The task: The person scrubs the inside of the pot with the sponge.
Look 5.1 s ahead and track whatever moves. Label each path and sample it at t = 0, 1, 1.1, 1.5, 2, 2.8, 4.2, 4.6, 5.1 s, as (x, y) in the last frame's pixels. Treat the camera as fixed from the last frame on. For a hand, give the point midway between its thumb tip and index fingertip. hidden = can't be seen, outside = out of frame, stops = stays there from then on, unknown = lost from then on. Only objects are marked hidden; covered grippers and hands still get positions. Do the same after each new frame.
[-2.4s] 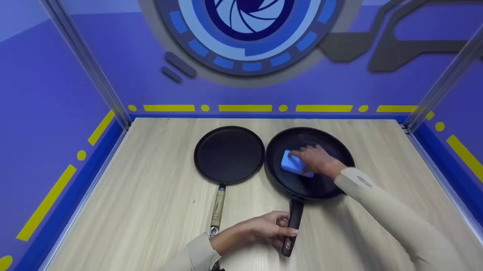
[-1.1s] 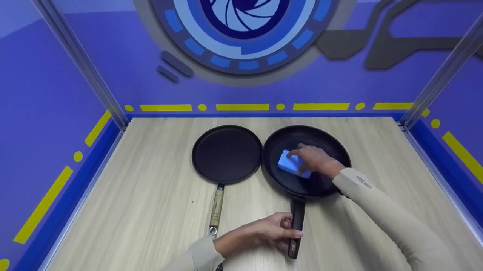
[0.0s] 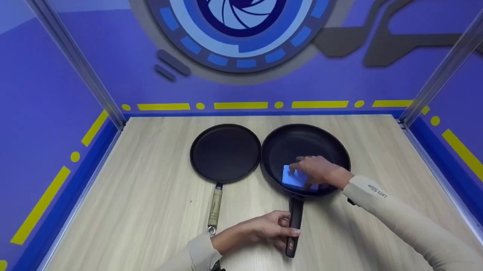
blue sponge: (298, 178) (313, 167) (309, 171) (299, 180) (317, 155) (306, 179) (312, 147) (311, 175) (284, 164)
right hand: (299, 183) (315, 170) unknown

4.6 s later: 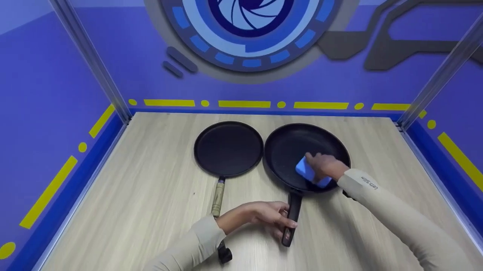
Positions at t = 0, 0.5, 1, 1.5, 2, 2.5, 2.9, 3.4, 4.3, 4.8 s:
blue sponge: (311, 172) (285, 161) (285, 150) (286, 156) (301, 158) (313, 160) (314, 150) (295, 173) (294, 169) (306, 158)
right hand: (312, 172) (289, 166) (287, 155) (290, 161) (304, 163) (316, 164) (316, 154) (297, 176) (295, 173) (309, 162)

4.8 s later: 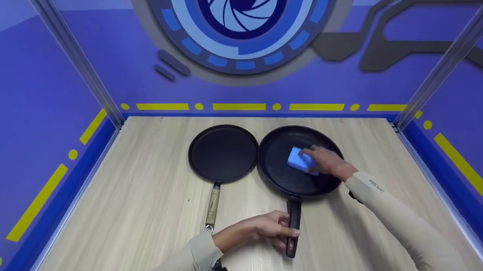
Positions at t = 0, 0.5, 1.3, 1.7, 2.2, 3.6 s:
blue sponge: (302, 161) (304, 176) (289, 147) (313, 162) (299, 175) hidden
right hand: (305, 166) (303, 176) (293, 152) (315, 163) (302, 180) unknown

